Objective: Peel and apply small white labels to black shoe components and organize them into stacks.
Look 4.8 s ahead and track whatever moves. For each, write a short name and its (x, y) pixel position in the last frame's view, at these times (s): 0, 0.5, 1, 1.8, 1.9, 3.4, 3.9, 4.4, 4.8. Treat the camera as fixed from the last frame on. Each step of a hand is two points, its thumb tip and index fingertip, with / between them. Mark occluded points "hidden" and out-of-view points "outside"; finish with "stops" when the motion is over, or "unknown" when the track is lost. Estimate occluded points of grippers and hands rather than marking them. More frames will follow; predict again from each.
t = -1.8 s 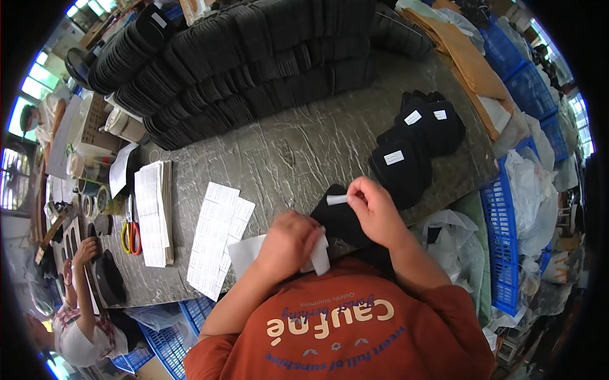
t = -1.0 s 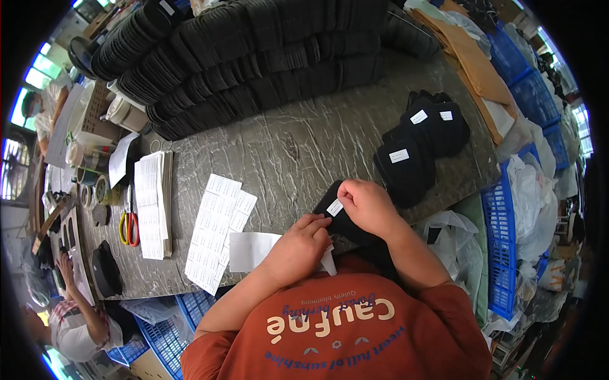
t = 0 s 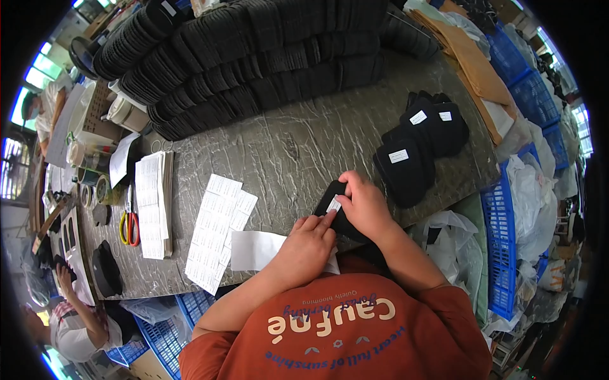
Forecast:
small white label: (334, 204) (336, 203) (343, 197) (398, 160) (398, 160) (398, 160) hidden hidden hidden
small white label: hidden hidden hidden (340, 203) (345, 201) (338, 202) (401, 154) stops
small white label: hidden hidden hidden hidden hidden hidden (322, 222) (337, 205) (340, 201)
black shoe component: (344, 217) (346, 215) (347, 209) (402, 172) (402, 172) (402, 172) hidden hidden hidden
black shoe component: hidden hidden hidden (343, 215) (343, 215) (341, 212) (402, 170) stops
label backing strip: (271, 252) (267, 253) (267, 260) (268, 250) (267, 252) (272, 237) (270, 246) (264, 255) (272, 242)
left hand: (328, 247)/(324, 239) (319, 241)/(317, 236) (318, 245)/(318, 237) (307, 227)/(302, 226) (315, 236)/(310, 233) (332, 236)/(326, 230) (314, 223)/(310, 223) (323, 260)/(312, 254) (324, 251)/(318, 245)
right hand: (339, 196)/(343, 179) (346, 193)/(354, 189) (354, 186)/(361, 185) (340, 207)/(344, 204) (346, 201)/(349, 198) (343, 193)/(350, 188) (409, 159)/(415, 152) (342, 199)/(345, 198) (346, 196)/(349, 195)

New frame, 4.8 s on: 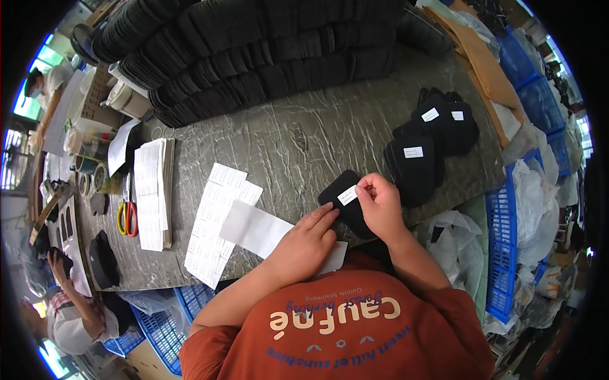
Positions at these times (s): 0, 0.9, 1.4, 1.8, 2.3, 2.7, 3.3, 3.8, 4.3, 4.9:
small white label: (347, 196) (342, 195) (346, 188) (349, 179) (408, 151) (408, 151) (391, 146) hidden hidden (357, 107)
black shoe component: (349, 207) (350, 207) (348, 196) (344, 192) (394, 156) (394, 156) (380, 149) hidden hidden (350, 121)
black shoe component: hidden hidden hidden (397, 214) (397, 214) (327, 176) (271, 146) stops
label backing strip: (276, 236) (279, 225) (283, 211) (272, 216) (328, 209) (437, 240) hidden hidden hidden hidden
stack of labeled black components: (415, 171) (415, 171) (415, 171) (415, 171) (415, 171) (415, 171) (391, 153) (378, 183) (359, 174) (347, 124)
stack of labeled black components: (445, 122) (445, 122) (445, 122) (445, 122) (445, 122) (445, 122) (445, 122) (445, 122) (445, 122) (428, 133)
left hand: (329, 246)/(323, 239) (331, 238)/(329, 229) (335, 225)/(333, 218) (318, 219)/(316, 215) (336, 190)/(332, 189) (331, 195)/(335, 188) (376, 161)/(357, 145) (339, 202)/(372, 149) (328, 190)/(351, 139) (396, 153)/(371, 136)
right hand: (353, 190)/(356, 190) (349, 188)/(354, 184) (350, 184)/(358, 176) (363, 168)/(372, 170) (388, 183)/(413, 160) (450, 257)/(454, 253) (374, 163)/(407, 141) (357, 215)/(393, 149) (342, 200)/(373, 141) (418, 121)/(436, 99)

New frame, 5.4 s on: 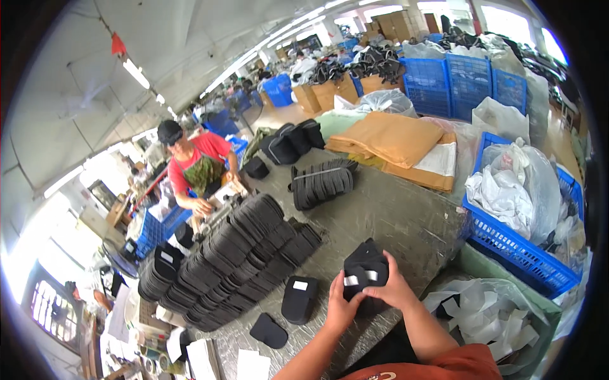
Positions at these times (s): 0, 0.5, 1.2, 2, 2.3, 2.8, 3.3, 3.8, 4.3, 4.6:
small white label: (300, 285) (300, 285) (300, 285) (334, 296) hidden hidden hidden hidden hidden hidden
black shoe component: (298, 298) (298, 298) (298, 298) (328, 301) hidden hidden hidden hidden hidden hidden
stack of labeled black components: (300, 299) (300, 299) (300, 299) (325, 300) (342, 307) (347, 306) (347, 320) (337, 310) (340, 294) (282, 344)
stack of labeled black components: (365, 271) (362, 289) (357, 315) (341, 341) (344, 327) (352, 322) (353, 331) (350, 321) (373, 289) (306, 338)
thin rubber band: hidden hidden hidden hidden hidden hidden hidden (199, 333) (212, 330) (224, 327)
left hand: (364, 295)/(341, 271) (353, 319)/(329, 273) (348, 326)/(338, 292) (322, 312)/(308, 293) (337, 336)/(326, 302) (351, 354)/(329, 301) (359, 341)/(332, 296) (212, 336)/(210, 335) (215, 331)/(216, 329) (264, 340)/(261, 331)
right hand: (363, 292)/(384, 253) (377, 305)/(398, 257) (362, 341)/(368, 292) (354, 358)/(351, 309) (352, 345)/(359, 299) (364, 345)/(353, 285) (363, 351)/(325, 300) (377, 327)/(335, 302) (276, 248)/(274, 248) (292, 297)/(264, 300)

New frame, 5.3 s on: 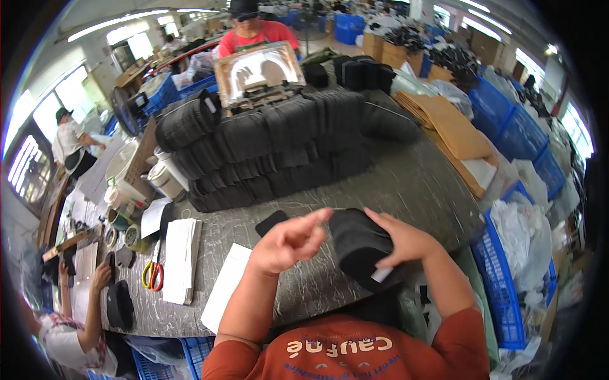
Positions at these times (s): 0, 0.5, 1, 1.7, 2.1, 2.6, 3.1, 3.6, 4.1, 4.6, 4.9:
black shoe component: (271, 223) (271, 223) (271, 223) (271, 223) (271, 223) (271, 223) (296, 233) (321, 241) (324, 240) (341, 223) (341, 223)
stack of labeled black components: (356, 235) (352, 223) (357, 236) (243, 92) (234, 106) (229, 103) (249, 97) stops
stack of labeled black components: (363, 252) (359, 240) (371, 242) (264, 87) (253, 101) (247, 99) (254, 96) stops
thin rubber band: (338, 210) (373, 241) (365, 235) (254, 69) (244, 86) (239, 82) hidden hidden hidden hidden hidden
bundle of unlabeled black components: (390, 121) (390, 121) (390, 121) (390, 121) (390, 121) (390, 121) (390, 121) (384, 120) (419, 154) (430, 190) (413, 218)
white elastic band: (390, 110) (390, 110) (390, 110) (390, 110) (390, 110) (390, 110) (390, 110) (386, 112) (419, 149) (423, 184) (398, 228)
left hand: (291, 250)/(327, 213) (307, 269)/(310, 254) (348, 236)/(339, 216) (158, 118)/(160, 121) (181, 125)/(177, 119) (167, 133)/(161, 130) (288, 249)/(279, 221) (311, 240)/(303, 223) (311, 239)/(306, 225) (424, 184)/(410, 175) (391, 223)/(389, 219)
right hand: (377, 271)/(367, 211) (368, 257)/(363, 199) (384, 253)/(394, 232) (266, 77)/(269, 76) (249, 95)/(278, 90) (266, 84)/(282, 76) (296, 252)/(298, 231) (394, 124)/(416, 118) (420, 184)/(433, 173) (415, 156)/(423, 137) (398, 199)/(404, 190)

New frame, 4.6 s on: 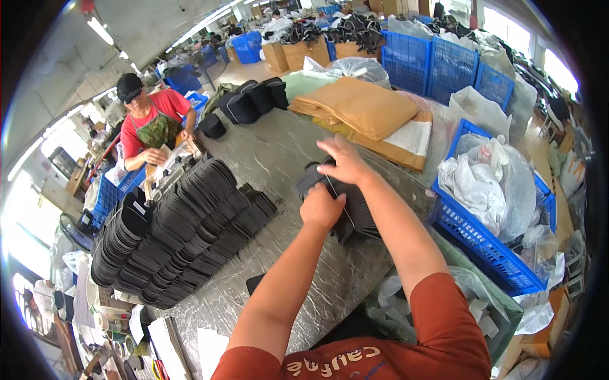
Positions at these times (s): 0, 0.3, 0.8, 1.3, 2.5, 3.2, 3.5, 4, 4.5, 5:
bundle of unlabeled black components: (344, 202) (332, 246) (330, 265) (341, 267) (306, 234) (297, 232) (297, 232) (271, 233) stops
white elastic band: (337, 197) (326, 260) (339, 252) (359, 248) (354, 244) (349, 280) (384, 217) (380, 213) stops
small stack of black components: hidden hidden hidden hidden hidden hidden hidden (329, 238) (349, 252) (356, 268)
left hand: (341, 194)/(323, 191) (319, 256)/(317, 251) (318, 229)/(317, 223) (328, 254)/(316, 232) (329, 253)/(318, 237) (317, 244)/(308, 228) (322, 255)/(314, 234) (324, 270)/(321, 250) (339, 251)/(318, 218) (343, 262)/(326, 223)
right hand: (318, 169)/(319, 144) (316, 227)/(320, 213) (311, 241)/(316, 221) (327, 215)/(323, 229) (364, 220)/(365, 218) (350, 270)/(362, 269) (383, 202)/(388, 207) (332, 272)/(327, 254) (361, 256)/(363, 239) (367, 264)/(366, 253)

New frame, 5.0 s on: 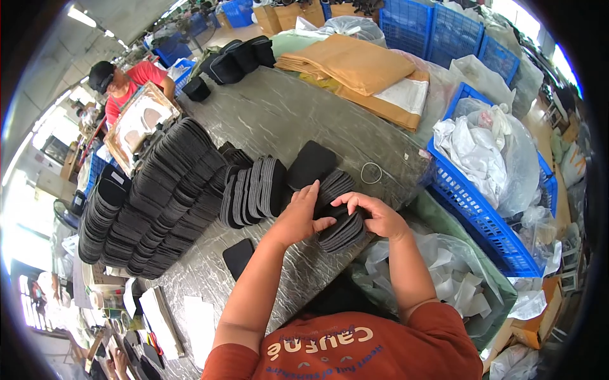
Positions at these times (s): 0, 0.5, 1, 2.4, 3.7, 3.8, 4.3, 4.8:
small stack of black components: (342, 231) (338, 227) (340, 226) (341, 236) (244, 293) (248, 292) (266, 291) (261, 293)
small stack of black components: (332, 189) (308, 198) (284, 203) (298, 259) (236, 278) (240, 278) (266, 296) (260, 299)
left hand: (329, 224)/(312, 181) (296, 216)/(292, 194) (287, 237)/(266, 207) (304, 264)/(277, 235) (217, 283)/(227, 254) (226, 291)/(236, 253) (212, 303)/(190, 298) (197, 305)/(193, 299)
right hand: (355, 228)/(352, 215) (357, 222)/(347, 208) (352, 223)/(353, 216) (334, 235)/(358, 209) (273, 303)/(240, 257) (277, 303)/(244, 256) (270, 291)/(270, 258) (255, 280)/(253, 262)

